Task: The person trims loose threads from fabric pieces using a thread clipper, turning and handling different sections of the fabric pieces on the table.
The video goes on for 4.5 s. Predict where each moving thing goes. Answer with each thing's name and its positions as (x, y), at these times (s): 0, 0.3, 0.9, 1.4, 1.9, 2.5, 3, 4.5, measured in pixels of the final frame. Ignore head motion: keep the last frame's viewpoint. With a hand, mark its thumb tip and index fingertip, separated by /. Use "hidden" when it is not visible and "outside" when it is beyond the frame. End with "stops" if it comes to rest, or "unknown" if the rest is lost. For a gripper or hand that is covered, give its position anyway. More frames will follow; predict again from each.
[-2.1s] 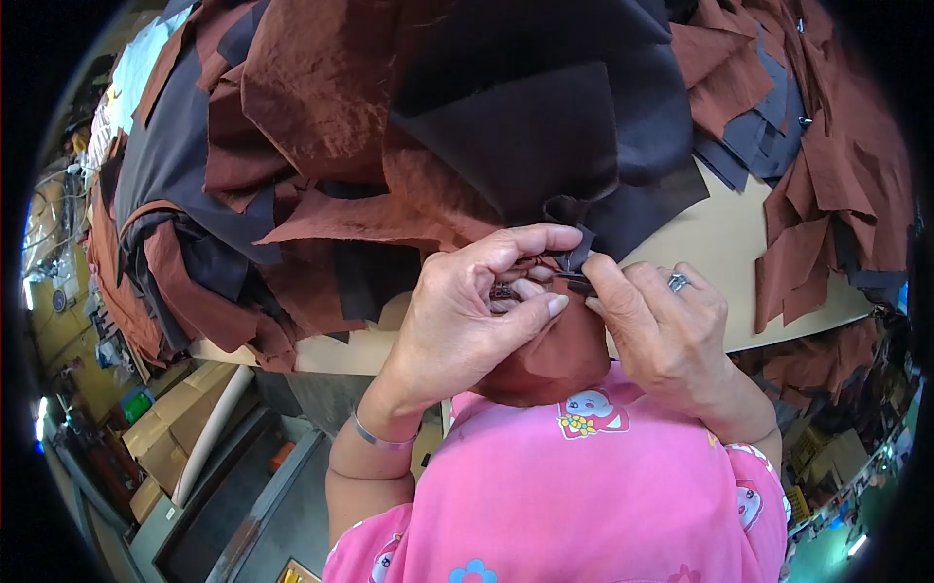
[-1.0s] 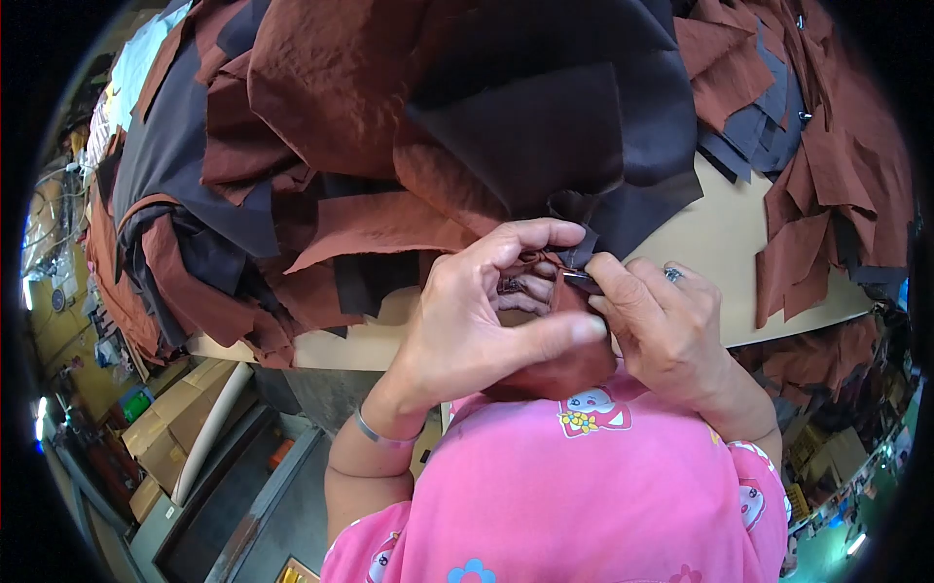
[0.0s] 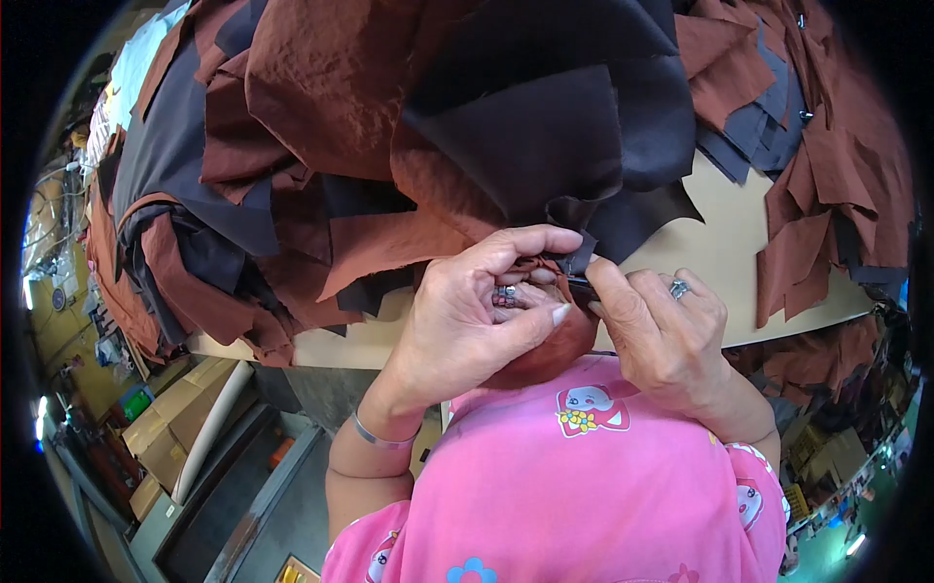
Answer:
black thread clipper: (582, 286) (579, 287) (584, 290) (585, 293) (625, 283) (534, 276) hidden (688, 256)
brown zippered fabric piece with dark lining: (482, 175) (481, 176) (486, 179) (488, 181) (495, 179) (482, 92) (561, 124) (678, 239)
left hand: (555, 308)/(568, 243) (570, 321)/(565, 250) (567, 317)/(566, 227) (572, 327)/(571, 232) (566, 313)/(552, 215) (600, 293)/(620, 261) (627, 317)/(637, 292) (546, 190)/(556, 181)
right hand: (619, 308)/(602, 252) (614, 310)/(598, 256) (621, 314)/(604, 258) (618, 309)/(605, 264) (618, 304)/(626, 260) (556, 286)/(533, 188) (732, 151)/(800, 99) (686, 266)/(691, 229)

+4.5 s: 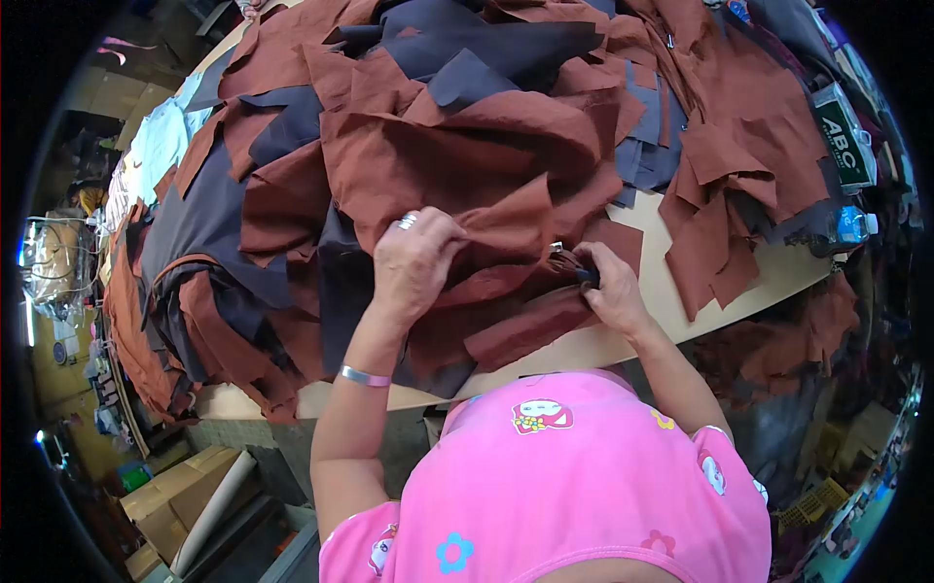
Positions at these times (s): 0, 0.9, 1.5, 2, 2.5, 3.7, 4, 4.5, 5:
black thread clipper: (587, 273) (625, 254) (790, 226) (776, 158) (764, 122) (374, 346) (386, 361) (396, 315) (405, 281)
brown zippered fabric piece with dark lining: (489, 233) (481, 256) (617, 279) (716, 127) (743, 72) (733, 95) stops
brown zippered fabric piece with dark lining: hidden hidden hidden hidden (409, 111) (167, 249) (206, 242) (419, 255) (445, 240)
left hand: (453, 242)/(456, 235) (382, 351)/(392, 329) (414, 346)/(403, 310) unknown
right hand: (589, 281)/(581, 250) (617, 255)/(589, 238) (790, 243)/(774, 222) unknown

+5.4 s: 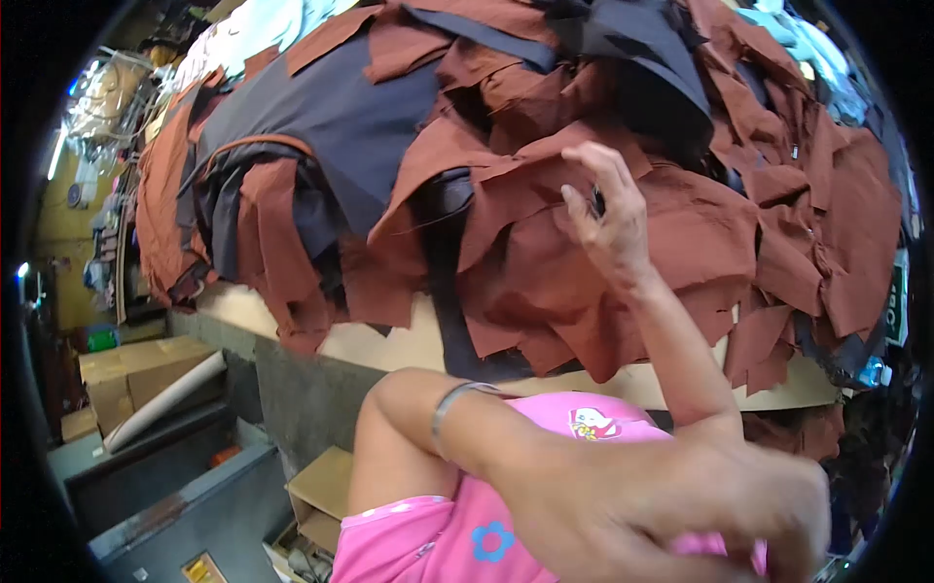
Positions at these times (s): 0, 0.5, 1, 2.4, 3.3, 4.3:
black thread clipper: (595, 201) (577, 211) (755, 197) (647, 274) (641, 315) (617, 302)
brown zippered fabric piece with dark lining: (562, 262) (584, 256) (622, 251) (613, 280) (602, 268) (607, 269)
left hand: outside (545, 237)/(565, 199) (544, 287)/(526, 267) (586, 288)/(583, 290) (578, 301)/(592, 268) (593, 307)/(607, 266)
right hand: (569, 193)/(566, 159) (563, 207)/(554, 187) (694, 178)/(718, 163) (621, 263)/(615, 247) (621, 329)/(615, 278) (628, 318)/(627, 281)

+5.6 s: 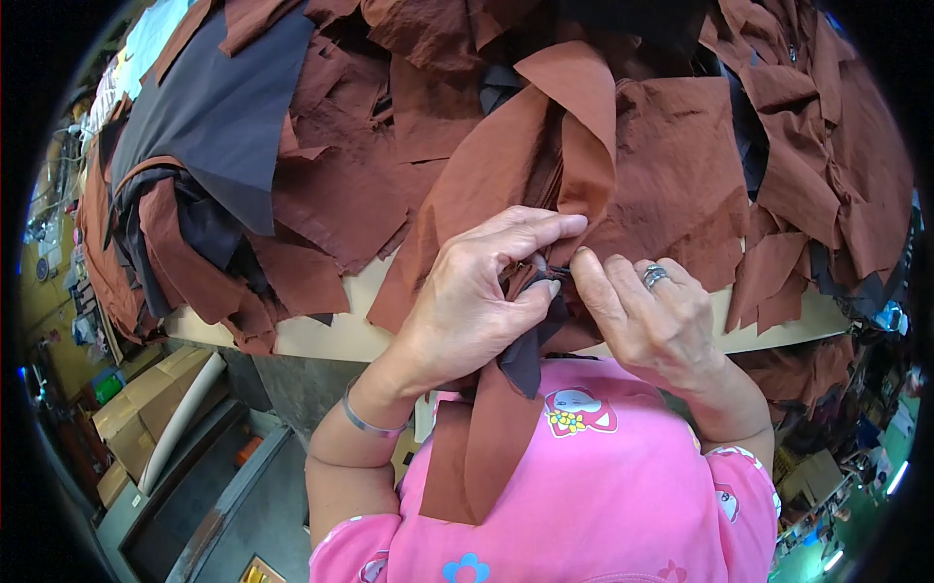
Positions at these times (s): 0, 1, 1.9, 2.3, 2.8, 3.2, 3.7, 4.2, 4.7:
black thread clipper: (565, 273) (574, 179) (767, 182) (652, 246) (606, 289) (647, 246) (632, 201) (629, 228) (617, 192)
brown zippered fabric piece with dark lining: (562, 219) (564, 234) (355, 206) (427, 166) (432, 149) (438, 153) (433, 161) (442, 157) (432, 164)
left hand: (546, 287)/(576, 225) (551, 301)/(552, 256) (283, 154)/(268, 123) (532, 190)/(537, 162) (556, 234)/(548, 186) (555, 251)/(536, 208) (545, 287)/(562, 249) (539, 278)/(568, 260) (563, 299)/(573, 246)
right hand: (596, 287)/(594, 251) (535, 203)/(530, 168) (719, 172)/(714, 143) (606, 247)/(621, 196) (596, 276)/(608, 214) (612, 262)/(605, 240) (595, 213)/(588, 199) (589, 237)/(585, 207) (601, 207)/(599, 159)

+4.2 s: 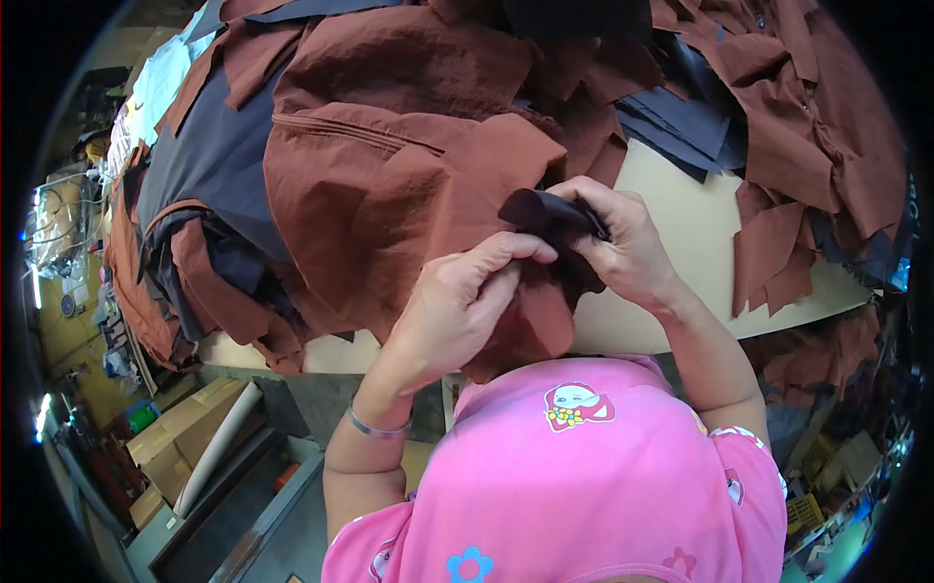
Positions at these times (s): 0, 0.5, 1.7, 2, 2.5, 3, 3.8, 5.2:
black thread clipper: (591, 220) (585, 189) (560, 277) (559, 275) (557, 272) (554, 273) (615, 263) (576, 302)
brown zippered fabric piece with dark lining: (416, 182) (412, 189) (423, 182) (422, 185) (424, 187) (423, 188) (408, 184) (464, 143)
left hand: (512, 276)/(536, 257) (533, 291)/(541, 244) (541, 299)/(545, 236) (547, 306)/(547, 240) (545, 302)/(546, 243) (546, 302)/(544, 244) (517, 281)/(531, 214) (453, 102)/(435, 99)
right hand: (556, 234)/(545, 207) (573, 206)/(563, 162) (590, 301)/(576, 250) (591, 298)/(576, 250) (588, 298)/(571, 254) (584, 301)/(567, 255) (563, 281)/(593, 179) (541, 305)/(557, 195)

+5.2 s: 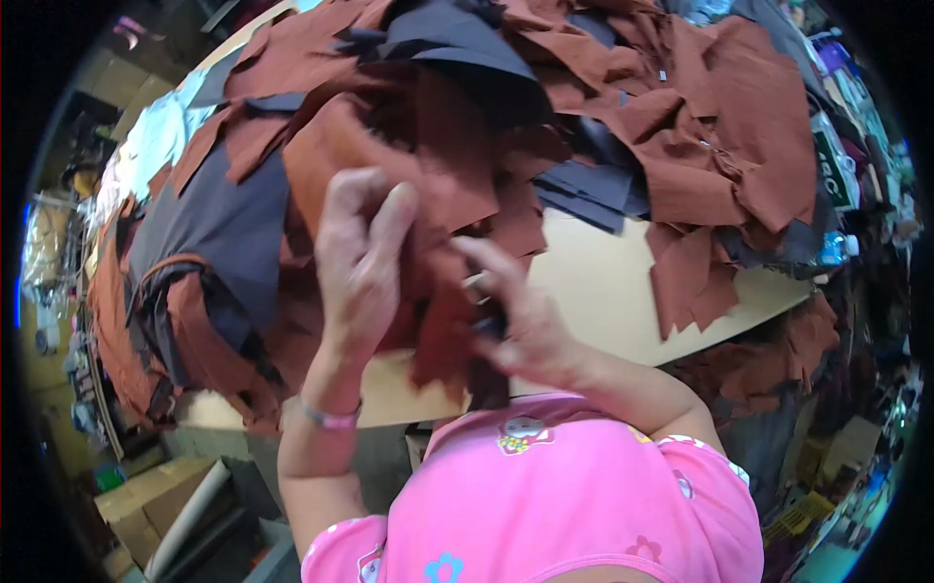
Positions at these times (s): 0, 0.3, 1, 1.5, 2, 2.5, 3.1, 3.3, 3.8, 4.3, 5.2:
black thread clipper: (492, 321) (577, 291) (576, 347) (607, 223) (522, 271) (534, 235) (498, 376) (484, 387) (497, 332) (473, 330) (466, 329)
brown zippered fabric piece with dark lining: (409, 219) (417, 242) (413, 239) (448, 295) (460, 282) (431, 301) (426, 296) (425, 302) (419, 306) stops
left hand: (401, 195)/(392, 193) (453, 191)/(416, 165) (490, 217)/(493, 199) (469, 328)/(489, 315) (478, 330)/(493, 314) (473, 320)/(458, 308) (459, 315)/(472, 291) (458, 325)/(472, 302) (437, 333)/(451, 289) (442, 341)/(458, 300) (449, 342)/(465, 295)
right hand: (469, 330)/(468, 248) (539, 293)/(537, 279) (541, 313)/(536, 271) (585, 250)/(578, 247) (525, 286)/(480, 261) (518, 248)/(501, 231) (497, 342)/(484, 322) (487, 348)/(479, 337) (491, 346)/(475, 293) (491, 339)/(477, 305) (489, 336)/(475, 303)

